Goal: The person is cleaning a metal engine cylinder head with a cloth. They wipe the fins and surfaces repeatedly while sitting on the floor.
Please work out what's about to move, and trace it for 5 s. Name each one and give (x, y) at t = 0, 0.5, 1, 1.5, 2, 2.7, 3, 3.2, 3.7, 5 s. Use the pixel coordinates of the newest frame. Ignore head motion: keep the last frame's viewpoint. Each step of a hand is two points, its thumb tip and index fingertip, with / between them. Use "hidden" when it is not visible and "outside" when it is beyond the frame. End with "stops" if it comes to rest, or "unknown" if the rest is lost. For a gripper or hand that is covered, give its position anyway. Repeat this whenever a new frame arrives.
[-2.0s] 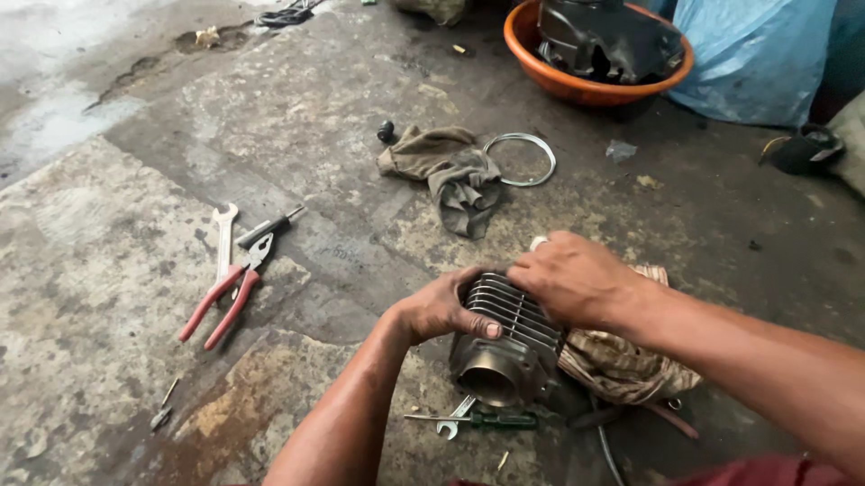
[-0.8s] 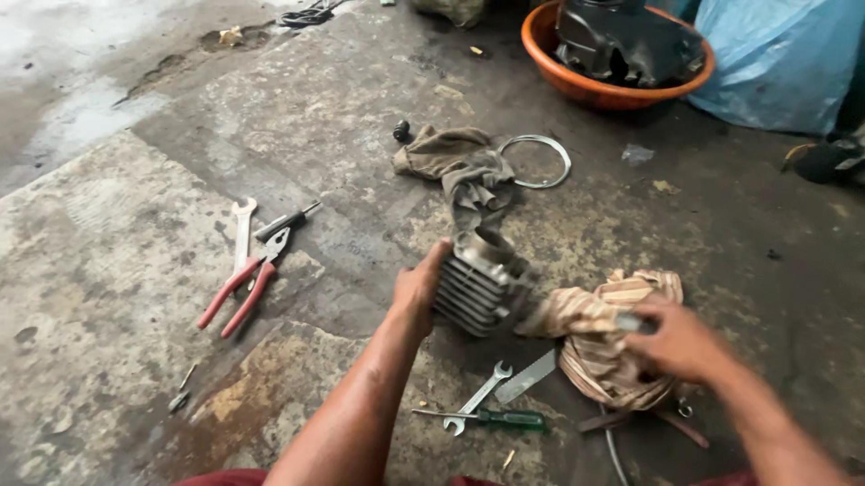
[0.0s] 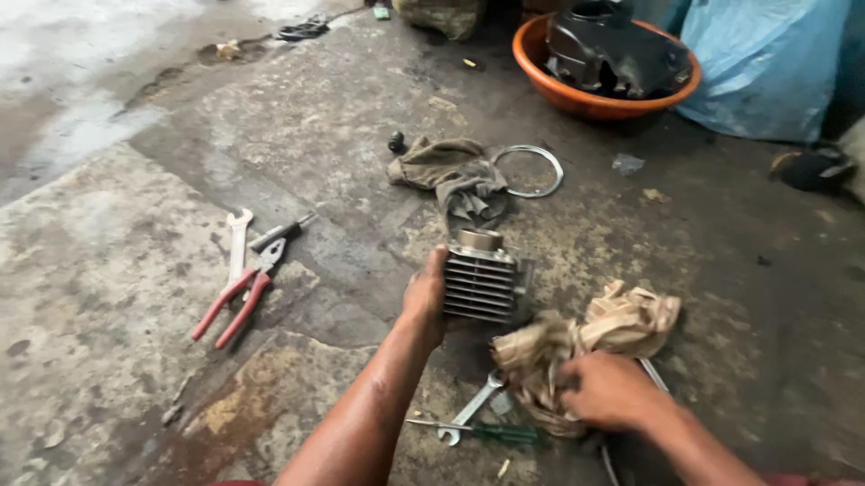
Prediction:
small grey piece of sandpaper: (568, 379) (592, 322) (582, 308) (552, 274) (535, 274) (536, 273) (544, 284) (547, 267) (518, 264) (555, 272)
left hand: (441, 242)/(449, 260) (442, 243)/(453, 261) (445, 240)/(456, 262) (469, 240)/(455, 203) (476, 234)/(474, 224) (475, 233)/(474, 223) (474, 232)/(472, 223) (474, 235)/(474, 224) (475, 238)/(475, 225) (480, 233)/(480, 224)
right hand: (571, 393)/(561, 372) (581, 334)/(589, 312) (579, 317)/(575, 317) (545, 278)/(543, 266) (536, 274)/(536, 264) (532, 270)/(536, 263) (537, 280)/(539, 276) (557, 282)/(544, 261) (535, 286)/(519, 269) (558, 276)/(551, 274)

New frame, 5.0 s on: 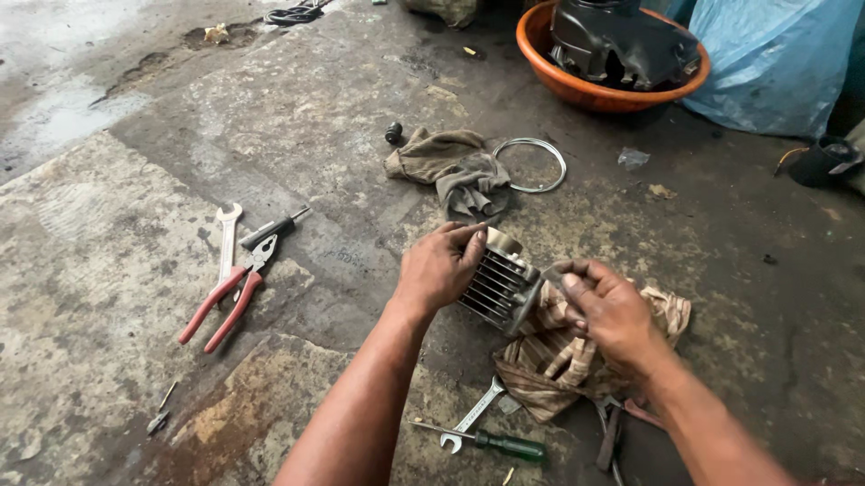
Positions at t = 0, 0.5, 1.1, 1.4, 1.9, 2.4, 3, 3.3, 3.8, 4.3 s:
small grey piece of sandpaper: (558, 275) (541, 284) (551, 283) (540, 280) (528, 274) (523, 262) (515, 257) (519, 260) (529, 255) (561, 252)
right hand: (561, 281)/(553, 277) (539, 292)/(543, 284) (539, 291)/(541, 279) (540, 294)/(539, 283) (529, 293)/(531, 288) (528, 270)/(529, 275) (525, 270)/(528, 274) (526, 266)/(528, 259) (526, 267)/(529, 268) (548, 262)/(549, 263)

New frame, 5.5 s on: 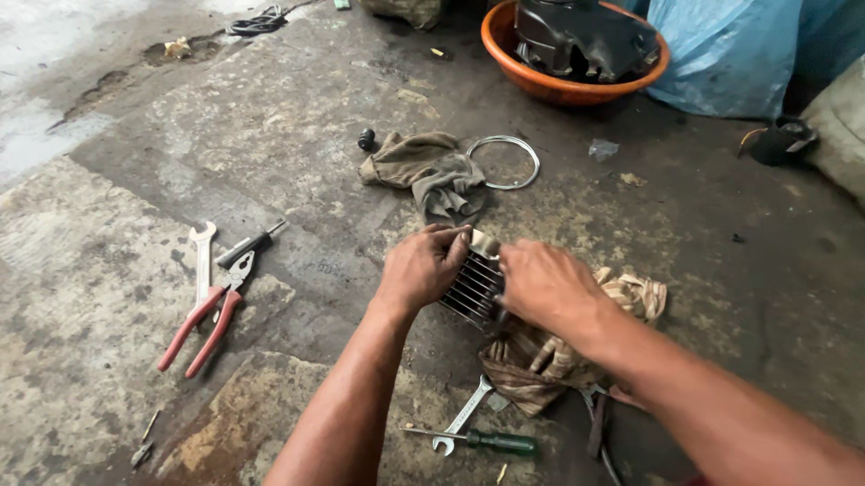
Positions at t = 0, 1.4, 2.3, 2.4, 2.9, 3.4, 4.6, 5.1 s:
right hand: (523, 270)/(517, 273) (538, 288)/(514, 275) (525, 272)/(510, 262) (521, 273)/(511, 264) (527, 278)/(508, 264) (527, 264)/(510, 252) (533, 292)/(520, 275) (528, 297)/(522, 281)

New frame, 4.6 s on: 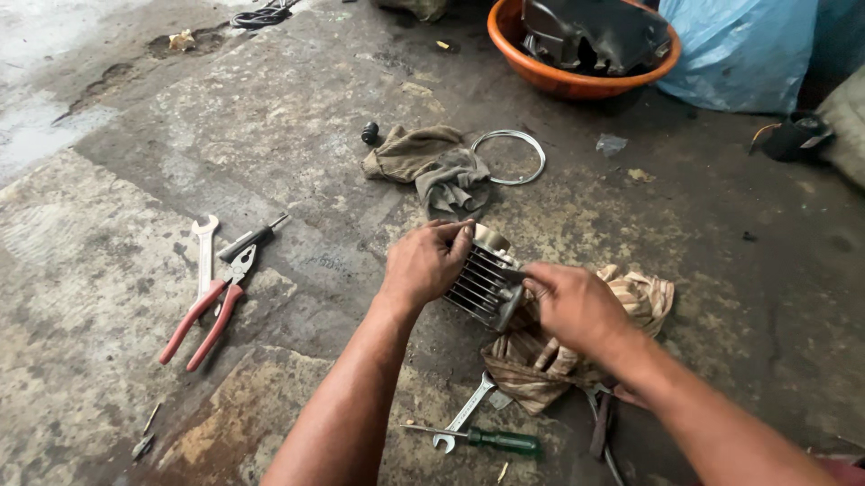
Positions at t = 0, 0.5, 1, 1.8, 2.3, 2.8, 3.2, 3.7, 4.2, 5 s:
finned metal engine cylinder: (484, 281) (483, 281) (485, 280) (489, 282) (484, 278) (481, 274) (490, 275) (488, 273) (494, 272) (485, 298)
small grey piece of sandpaper: (512, 275) (519, 275) (523, 274) (535, 269) (520, 276) hidden hidden hidden hidden (565, 270)
left hand: (470, 230)/(469, 222) (469, 230)/(467, 227) (471, 229)/(470, 225) (472, 228)/(471, 224) (470, 228)/(469, 221) (471, 230)/(470, 220) (469, 229)/(470, 220) (469, 224)/(468, 218) (472, 227)/(469, 220) (480, 331)/(488, 253)
right hand: (537, 289)/(524, 271) (532, 294)/(526, 277) (522, 290)/(521, 278) (538, 265)/(539, 270) (527, 287)/(526, 275) (533, 279)/(528, 283) (551, 293)/(546, 287) (544, 284)/(531, 268) (571, 286)/(574, 294) (572, 286)/(564, 271)

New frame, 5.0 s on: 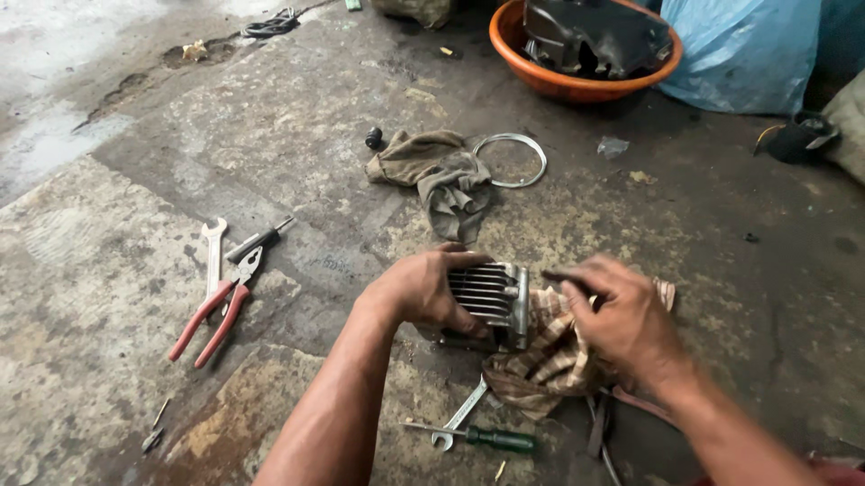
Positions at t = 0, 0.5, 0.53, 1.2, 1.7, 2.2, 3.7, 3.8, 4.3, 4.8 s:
small grey piece of sandpaper: (561, 277) (519, 277) (520, 276) (535, 263) (521, 273) (526, 271) (530, 292) (530, 289) (538, 286) (545, 282)
right hand: (568, 293)/(561, 278) (524, 297)/(518, 278) (524, 295)/(518, 277) (546, 280)/(534, 265) (523, 289)/(516, 276) (533, 276)/(530, 268) (536, 311)/(536, 299) (531, 312)/(532, 298) (540, 293)/(525, 284) (550, 296)/(552, 277)

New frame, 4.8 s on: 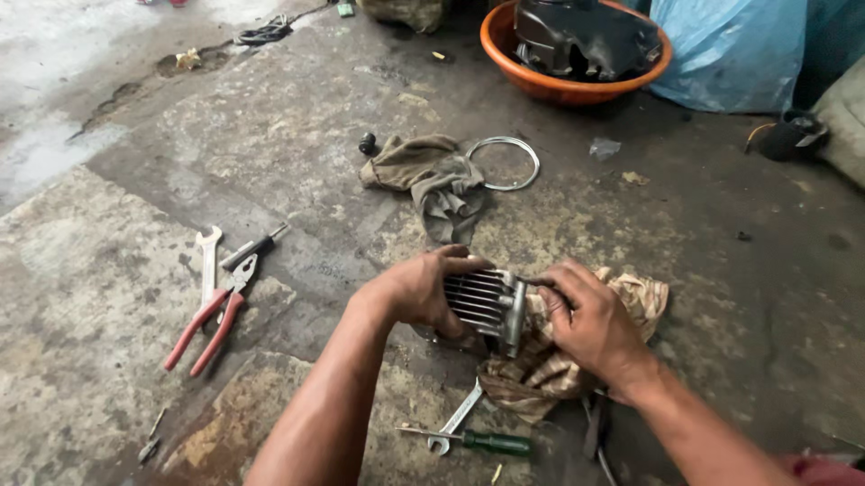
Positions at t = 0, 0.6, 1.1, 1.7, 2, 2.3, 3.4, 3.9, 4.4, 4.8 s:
small grey piece of sandpaper: (539, 282) (542, 282) (544, 281) (522, 281) (520, 293) (528, 278) (528, 285) (519, 286) (522, 290) hidden
right hand: (544, 296)/(546, 277) (536, 305)/(524, 285) (533, 273)/(530, 273) (519, 292)/(519, 280) (525, 287)/(535, 299) (536, 284)/(536, 276) (534, 286)/(538, 291) (520, 284)/(531, 304) (529, 294)/(539, 306) (594, 278)/(599, 278)

